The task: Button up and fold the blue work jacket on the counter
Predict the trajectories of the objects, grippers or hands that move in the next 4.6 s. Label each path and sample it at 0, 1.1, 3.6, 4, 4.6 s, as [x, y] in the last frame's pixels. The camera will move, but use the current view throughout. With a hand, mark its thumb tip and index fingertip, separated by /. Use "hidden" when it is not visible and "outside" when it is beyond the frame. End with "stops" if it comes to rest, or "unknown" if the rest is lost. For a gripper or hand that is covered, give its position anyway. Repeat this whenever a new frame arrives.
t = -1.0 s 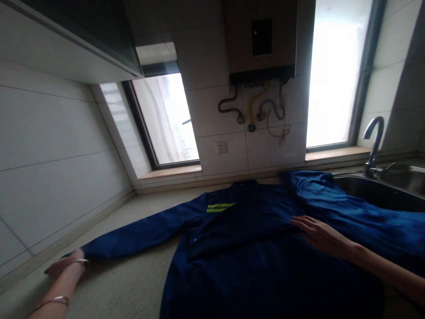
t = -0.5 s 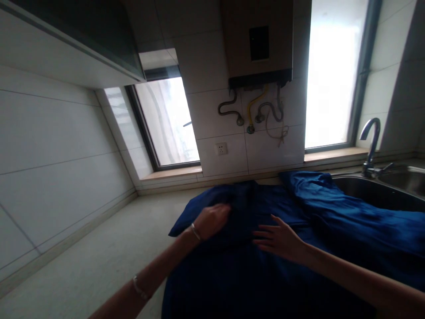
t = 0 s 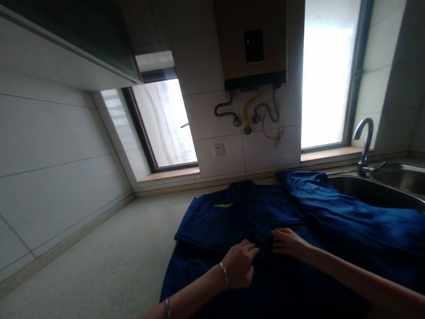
blue work jacket with yellow stripes: [252, 248] [254, 250] [262, 241] [254, 245] [255, 248]
left hand: [255, 268]/[261, 251] [259, 255]/[267, 254] unknown

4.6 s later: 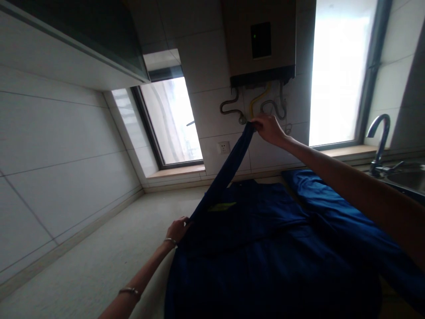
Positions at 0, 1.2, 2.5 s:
left hand: [191, 222]/[189, 225] [191, 236]/[204, 229] [222, 211]/[224, 203]

